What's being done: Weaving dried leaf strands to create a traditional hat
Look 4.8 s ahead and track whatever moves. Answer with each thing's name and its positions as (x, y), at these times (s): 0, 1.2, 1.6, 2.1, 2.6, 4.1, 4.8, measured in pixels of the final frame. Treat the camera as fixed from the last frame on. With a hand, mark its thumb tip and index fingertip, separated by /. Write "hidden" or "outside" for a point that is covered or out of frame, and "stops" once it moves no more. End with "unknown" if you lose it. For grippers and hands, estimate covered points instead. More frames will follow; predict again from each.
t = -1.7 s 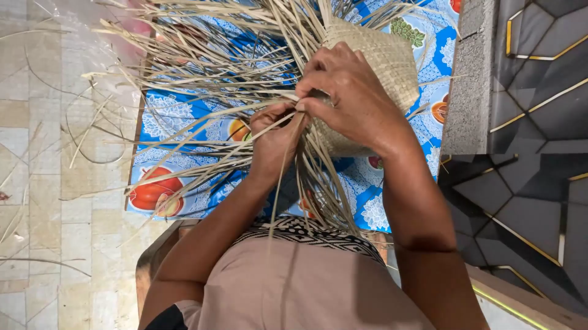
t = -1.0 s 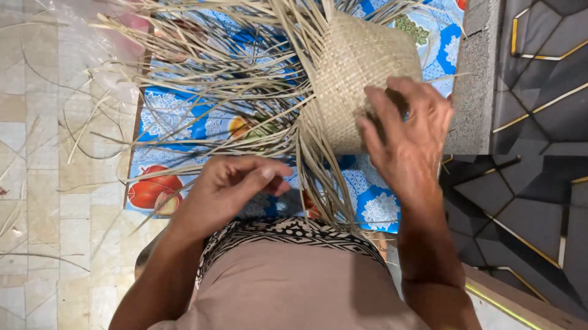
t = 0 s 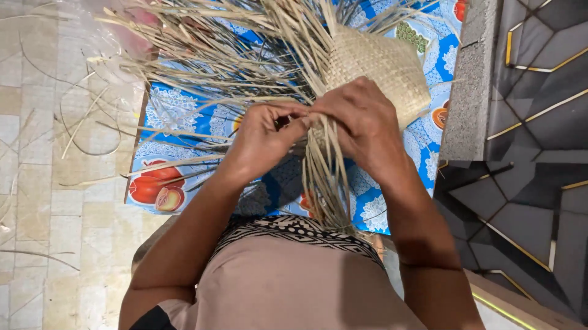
left hand: (312, 116)/(320, 116) (309, 112)/(316, 111) (311, 102)/(310, 95) (317, 109)/(313, 99) (315, 105)/(307, 96) (309, 98)/(306, 100) (312, 106)/(308, 118)
right hand: (314, 111)/(305, 110) (324, 125)/(309, 128) (319, 98)/(310, 94) (319, 99)/(311, 97) (322, 101)/(309, 98) (314, 88)/(310, 80) (322, 108)/(308, 108)

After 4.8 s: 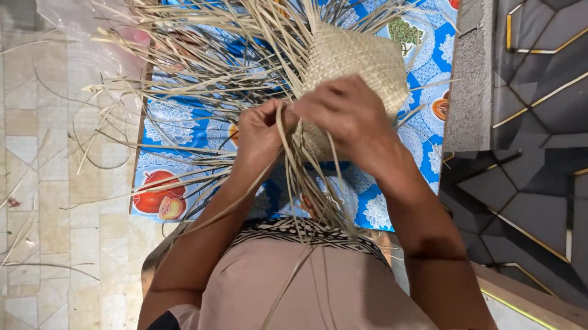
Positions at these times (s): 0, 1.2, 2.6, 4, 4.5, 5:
partly woven dried-leaf hat: (351, 72) (345, 82) (366, 101) (381, 94) (378, 95) (378, 79)
left hand: (300, 109)/(298, 120) (284, 100)/(286, 116) (353, 155)/(332, 132) (338, 165)/(350, 159) (348, 170)/(327, 147) (342, 121)/(338, 108)
right hand: (306, 110)/(293, 111) (298, 162)/(283, 156) (431, 180)/(441, 156) (310, 156)/(345, 80) unknown

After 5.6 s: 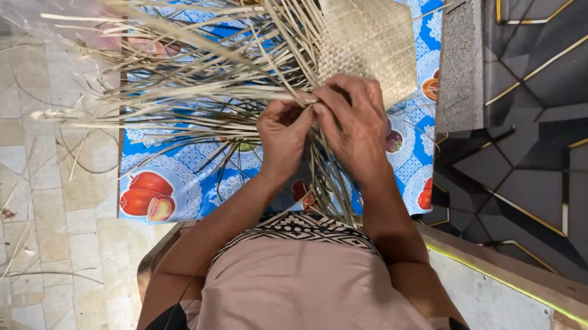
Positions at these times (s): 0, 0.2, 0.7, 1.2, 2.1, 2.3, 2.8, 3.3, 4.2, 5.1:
partly woven dried-leaf hat: (360, 53) (360, 54) (360, 66) (357, 55) (349, 53) (348, 52) (350, 52) (359, 53) (353, 55) (352, 50)
left hand: (317, 104)/(310, 93) (319, 100)/(303, 76) (313, 99)/(298, 78) (286, 156)/(286, 149) (290, 112)/(295, 104) (285, 111)/(294, 103) (298, 113)/(303, 111) (301, 103)/(308, 105) (297, 102)/(303, 107) (302, 98)/(302, 111)
right hand: (316, 101)/(315, 91) (319, 99)/(317, 97) (201, 248)/(196, 244) (339, 116)/(347, 95) (303, 100)/(296, 97) (298, 99)/(293, 92) (302, 94)/(291, 87) (301, 107)/(300, 106) (297, 102)/(296, 96) (309, 91)/(298, 86)

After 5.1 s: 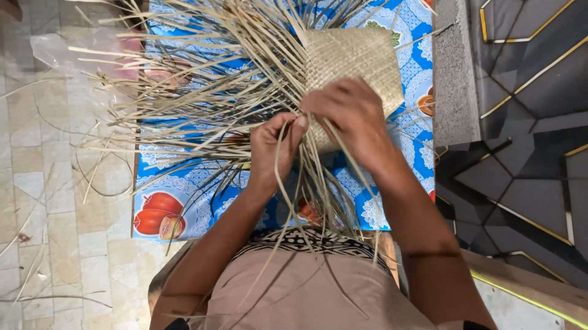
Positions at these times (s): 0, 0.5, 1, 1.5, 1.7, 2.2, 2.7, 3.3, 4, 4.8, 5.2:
partly woven dried-leaf hat: (349, 75) (342, 75) (334, 75) (336, 82) (336, 91) (345, 83) (346, 83) (340, 77) stops
left hand: (305, 119)/(305, 131) (300, 120)/(297, 117) (285, 106)/(288, 121) (285, 89)/(280, 106) (225, 54)/(231, 61) (301, 147)/(294, 133) (306, 127)/(311, 140) (310, 125)/(304, 121) (263, 125)/(252, 100) (290, 118)/(293, 126) (292, 131)/(297, 132)
right hand: (311, 112)/(300, 108) (292, 108)/(294, 104) (311, 129)/(296, 131) (296, 189)/(296, 181) (349, 181)/(340, 179) (382, 170)/(378, 172) (463, 144)/(522, 123) (304, 127)/(302, 117) (279, 147)/(292, 147) (326, 151)/(320, 113) (291, 129)/(290, 123)

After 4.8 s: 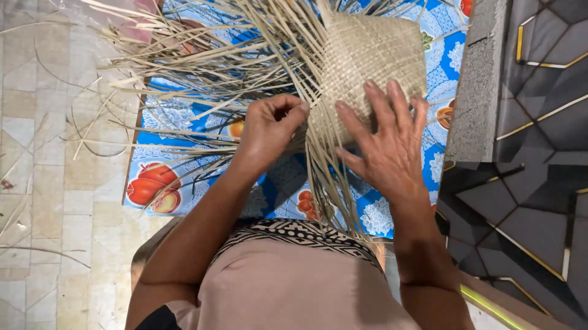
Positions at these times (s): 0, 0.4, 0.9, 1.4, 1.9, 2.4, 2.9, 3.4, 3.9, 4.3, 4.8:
left hand: (307, 107)/(309, 116) (309, 121)/(313, 123) (308, 118)/(309, 110) (309, 120)/(314, 114) (310, 112)/(317, 116) (307, 107)/(308, 109) (312, 111)/(312, 104) (315, 114)/(313, 109) (307, 111)/(314, 112) (313, 111)/(310, 126) (315, 109)/(312, 123)
right hand: (337, 147)/(340, 107) (309, 119)/(309, 113) (309, 108)/(306, 104) (312, 120)/(305, 114) (298, 94)/(301, 93) (315, 125)/(301, 127) (309, 95)/(304, 94) (312, 104)/(309, 99) (325, 127)/(309, 116) (301, 82)/(299, 89) (300, 72)/(319, 84)

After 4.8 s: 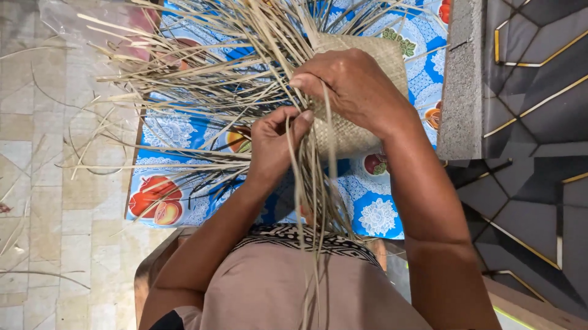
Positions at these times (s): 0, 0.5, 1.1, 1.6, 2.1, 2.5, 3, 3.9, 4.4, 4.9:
partly woven dried-leaf hat: (356, 87) (351, 85) (359, 94) (380, 83) (378, 88) (398, 108) (361, 96) (356, 76) (361, 78) (362, 89)
left hand: (309, 115)/(308, 128) (306, 109)/(306, 115) (259, 67)/(259, 66) (174, 106)/(181, 102) (298, 153)/(307, 167) (302, 95)/(323, 112) (253, 72)/(258, 78) (309, 120)/(307, 115) (315, 122)/(301, 112) (306, 120)/(295, 110)
right hand: (294, 81)/(312, 91) (338, 179)/(326, 150) (371, 192)/(367, 186) (445, 162)/(511, 161) (442, 46)/(452, 26) (424, 101)/(450, 75) (395, 106)/(430, 80) (322, 114)/(310, 109) (309, 121)/(308, 115) (216, 194)/(208, 197)

